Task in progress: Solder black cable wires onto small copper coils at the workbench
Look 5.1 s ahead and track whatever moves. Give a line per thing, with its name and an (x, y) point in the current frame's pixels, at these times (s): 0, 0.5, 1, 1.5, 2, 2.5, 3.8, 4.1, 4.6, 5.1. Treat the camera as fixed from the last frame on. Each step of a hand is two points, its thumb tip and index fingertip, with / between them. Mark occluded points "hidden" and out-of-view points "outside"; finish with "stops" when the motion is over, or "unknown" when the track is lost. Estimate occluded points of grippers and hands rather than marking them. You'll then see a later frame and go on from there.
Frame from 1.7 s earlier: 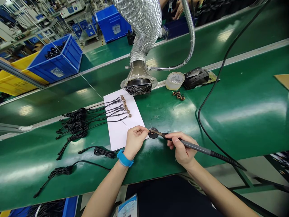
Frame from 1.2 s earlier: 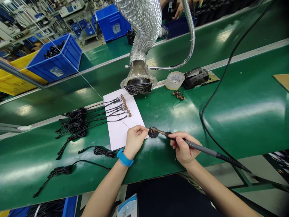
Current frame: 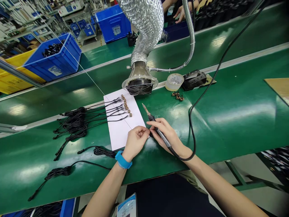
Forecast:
soldering iron: (160, 134) (163, 138) (197, 155) (193, 156) (197, 155) (197, 155) (164, 144) (169, 145) (197, 165) (194, 163)
right hand: (154, 130)/(147, 123) (157, 133)/(151, 126) (180, 144)/(174, 141) (175, 144)/(169, 144) (180, 144)/(173, 142) (179, 144)/(173, 141) (157, 137)/(153, 130) (161, 139)/(159, 131) (179, 152)/(175, 150) (175, 151)/(171, 149)

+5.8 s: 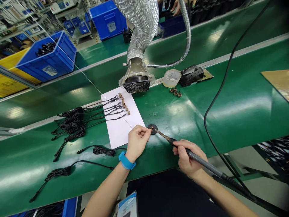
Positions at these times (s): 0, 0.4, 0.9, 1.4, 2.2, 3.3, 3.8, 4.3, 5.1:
soldering iron: (196, 158) (194, 155) (168, 138) (163, 136) (171, 134) (178, 140) stops
small copper coil: (152, 128) (152, 128) (152, 128) (152, 127) (159, 129) (165, 131) stops
thin silver solder wire: (100, 93) (100, 93) (100, 92) (98, 90) (100, 86) (102, 87) (103, 87) (101, 90) (103, 87)
left hand: (151, 130)/(151, 133) (151, 130)/(150, 133) (149, 126)/(149, 130) (154, 132)/(153, 128) (159, 133)/(158, 129) (158, 132)/(158, 137) (160, 131)/(157, 133) (157, 132)/(154, 133) (160, 134)/(156, 134)
right hand: (179, 146)/(174, 144) (176, 142)/(172, 139) (161, 134)/(159, 123) (157, 133)/(154, 121) (161, 131)/(160, 120) (167, 134)/(169, 130) stops

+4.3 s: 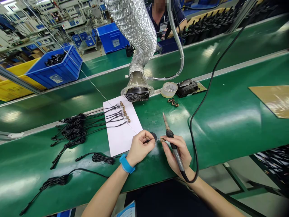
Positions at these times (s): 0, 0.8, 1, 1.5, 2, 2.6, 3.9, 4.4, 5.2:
soldering iron: (174, 150) (175, 150) (176, 150) (177, 148) (179, 139) (130, 128) (191, 108) (187, 106) (191, 115)
small copper coil: (162, 140) (162, 140) (163, 139) (165, 138) (165, 129) (125, 124) (129, 126) stops
small copper coil: hidden hidden hidden hidden hidden hidden hidden (181, 104) (180, 112)
bundled black cable: (103, 158) (103, 158) (104, 158) (92, 160) (99, 162) (73, 139) (76, 139) stops
thin silver solder wire: (106, 99) (107, 97) (107, 97) (82, 105) (80, 106) (48, 95) (103, 90) (101, 96) (100, 94)
left hand: (156, 141)/(153, 141) (159, 142)/(155, 142) (155, 137)/(154, 141) (125, 139)/(132, 139) (100, 162)/(103, 156) (71, 139)/(70, 133) (164, 146)/(168, 147) (159, 147)/(165, 145) (161, 152)/(166, 149)
right hand: (164, 143)/(166, 139) (164, 144)/(166, 140) (164, 143)/(167, 139) (165, 141)/(169, 137) (164, 132)/(167, 126) (130, 127)/(122, 123) (186, 107)/(184, 100) (183, 107)/(180, 100) (182, 115)/(182, 109)

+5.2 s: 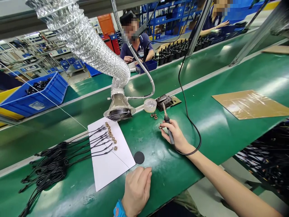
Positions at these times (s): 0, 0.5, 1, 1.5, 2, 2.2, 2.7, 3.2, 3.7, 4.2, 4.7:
soldering iron: (169, 130) (169, 135) (152, 152) (147, 156) (148, 156) (148, 157) (149, 155) stops
small copper coil: (160, 127) (160, 132) (142, 150) (139, 156) stops
left hand: (148, 175)/(152, 171) (149, 178)/(153, 173) (152, 183)/(155, 177) (134, 159)/(138, 163) (138, 151)/(139, 155) (136, 153)/(138, 155) (134, 155)/(135, 160) (137, 152)/(137, 159) (136, 152)/(137, 156) (138, 153)/(138, 158) (140, 159)/(138, 162)
right hand: (163, 130)/(161, 125) (163, 135)/(160, 131) (146, 153)/(143, 149) (142, 160)/(139, 155) (142, 158)/(139, 153) (142, 158)/(139, 154) (143, 158)/(140, 153) (143, 158)/(140, 152) stops

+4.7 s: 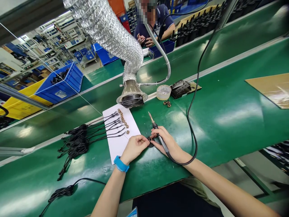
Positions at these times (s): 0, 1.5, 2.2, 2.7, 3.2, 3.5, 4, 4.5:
soldering iron: (160, 138) (162, 142) (171, 148) (165, 151) (160, 153) (160, 149) (165, 146) (161, 145)
small copper coil: (149, 139) (148, 141) (155, 143) (149, 141) stops
bundled black cable: (62, 192) (80, 188) (102, 175) (102, 174) (101, 173) (102, 172) (102, 171) (103, 170)
thin silver solder wire: (97, 110) (82, 117) (88, 109) (91, 109) (89, 108) (92, 106) (94, 111) (95, 110)
left hand: (151, 142)/(149, 145) (125, 155)/(127, 152) (155, 146)/(154, 147) (148, 142)/(149, 146) (146, 141)/(147, 143) (149, 145)/(150, 147) (150, 145)/(150, 150) (145, 140)/(146, 143)
right hand: (153, 141)/(151, 134) (151, 143)/(151, 136) (157, 145)/(160, 141) (152, 145)/(156, 143) (150, 148)/(149, 147) (150, 145)/(148, 142) (153, 144)/(153, 140) (153, 140)/(150, 135)

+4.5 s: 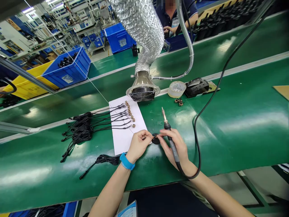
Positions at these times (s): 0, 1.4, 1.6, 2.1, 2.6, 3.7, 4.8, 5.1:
soldering iron: (172, 143) (194, 144) (194, 143) (195, 144) (197, 145) stops
right hand: (162, 137)/(160, 131) (175, 135)/(168, 137) (176, 136)/(169, 137) (177, 136)/(170, 136) (179, 136)/(171, 137) stops

